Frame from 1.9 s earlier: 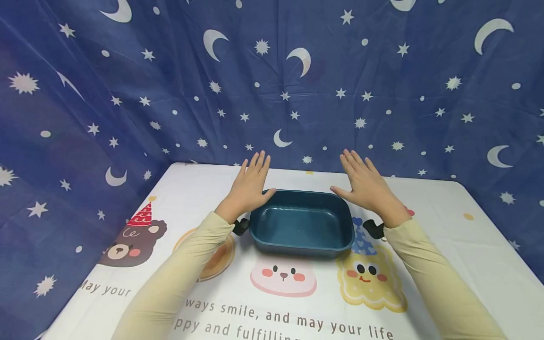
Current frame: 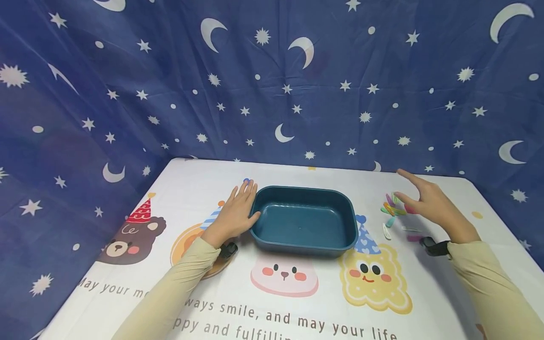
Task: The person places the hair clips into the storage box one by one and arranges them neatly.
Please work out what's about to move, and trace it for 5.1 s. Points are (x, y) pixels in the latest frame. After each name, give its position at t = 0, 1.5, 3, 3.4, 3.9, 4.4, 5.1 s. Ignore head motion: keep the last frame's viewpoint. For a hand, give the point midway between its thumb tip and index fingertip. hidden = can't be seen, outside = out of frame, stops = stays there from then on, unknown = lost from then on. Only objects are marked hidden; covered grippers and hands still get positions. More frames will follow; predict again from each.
right hand: (395, 182) (408, 210) (400, 214) stops

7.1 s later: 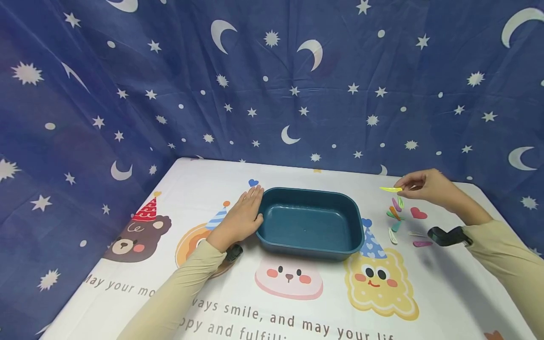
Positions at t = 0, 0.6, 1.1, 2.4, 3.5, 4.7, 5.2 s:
yellow hair clip: (392, 190) (363, 187) (335, 193) (290, 203) (278, 213) stops
right hand: (397, 193) (369, 191) (341, 195) (295, 205) (283, 213) stops

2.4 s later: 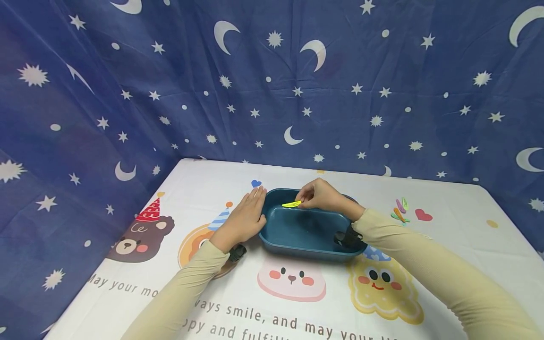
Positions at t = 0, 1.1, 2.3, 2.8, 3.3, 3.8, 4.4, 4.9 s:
yellow hair clip: (292, 204) (280, 214) stops
right hand: (297, 206) (285, 214) (284, 216) (286, 216) (289, 216) (291, 210) (304, 201) (324, 195)

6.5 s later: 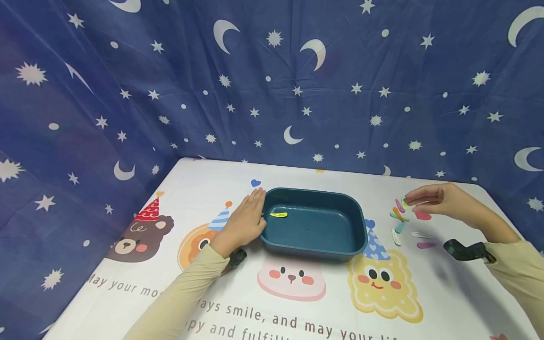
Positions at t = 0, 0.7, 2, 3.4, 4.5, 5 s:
right hand: (408, 206) (422, 227) (428, 245) (425, 243) (430, 249) (432, 252)

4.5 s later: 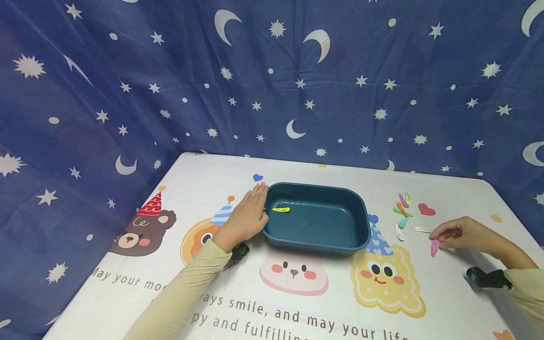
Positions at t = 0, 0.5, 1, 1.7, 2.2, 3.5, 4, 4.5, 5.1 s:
pink hair clip: (434, 247) (436, 248) (435, 248) (434, 245) (437, 234) (380, 193) (354, 189) (329, 194) (310, 199)
right hand: (434, 244) (436, 248) (436, 249) (436, 248) (441, 236) (385, 197) (359, 193) (335, 195) (316, 200)

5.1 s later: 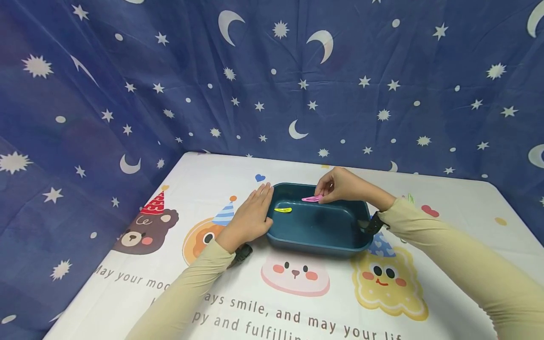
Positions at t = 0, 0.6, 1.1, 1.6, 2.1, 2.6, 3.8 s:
pink hair clip: (312, 199) (297, 206) (287, 212) (283, 215) stops
right hand: (318, 201) (301, 206) (292, 212) (288, 214) (287, 215) (287, 216) (296, 208)

